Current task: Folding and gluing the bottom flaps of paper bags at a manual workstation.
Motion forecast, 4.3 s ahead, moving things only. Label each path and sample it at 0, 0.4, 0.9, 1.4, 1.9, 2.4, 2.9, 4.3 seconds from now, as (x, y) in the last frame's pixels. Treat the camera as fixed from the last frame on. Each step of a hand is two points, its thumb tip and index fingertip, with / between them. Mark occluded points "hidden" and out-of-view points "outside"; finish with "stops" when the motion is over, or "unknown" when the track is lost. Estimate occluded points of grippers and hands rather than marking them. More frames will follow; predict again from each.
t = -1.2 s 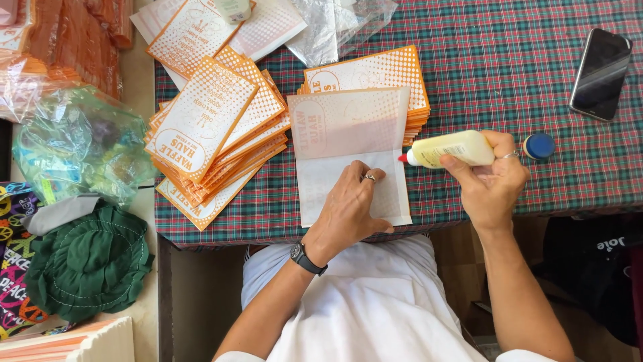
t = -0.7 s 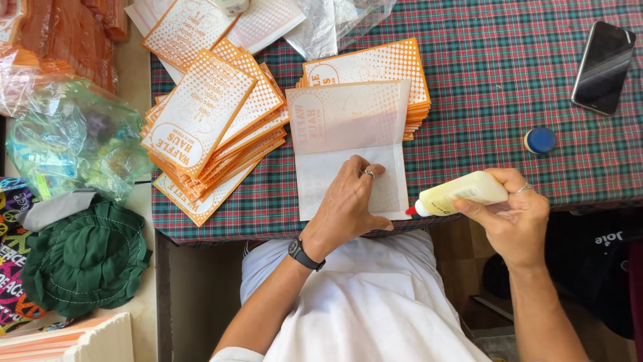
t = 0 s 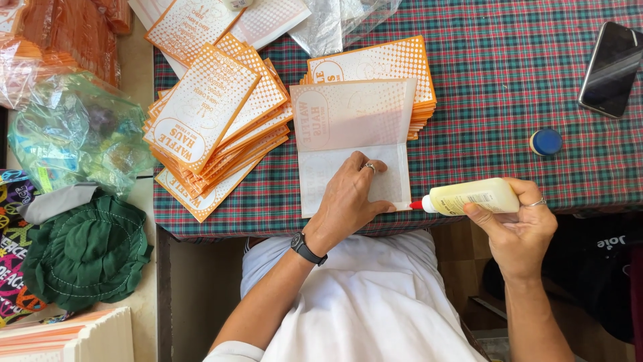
pale yellow glue bottle with red tip: (468, 198) (431, 203) (350, 201) (494, 150) (487, 145) stops
white and orange Waffle Haus paper bag: (354, 148) (354, 147) (356, 148) (355, 148) (370, 174) (362, 178) stops
left hand: (393, 211)/(379, 169) (355, 193)/(383, 172) (371, 153)/(379, 177) (366, 127)/(363, 74) (369, 196)/(377, 185) (362, 213)/(369, 208) (360, 213)/(364, 207) (329, 221)/(331, 210)
right hand: (468, 204)/(493, 189) (431, 209)/(456, 192) (346, 213)/(362, 188) (502, 134)/(520, 124) (491, 150)/(489, 132) (414, 207)/(408, 209) (413, 208)/(408, 209) (411, 203)/(405, 190)

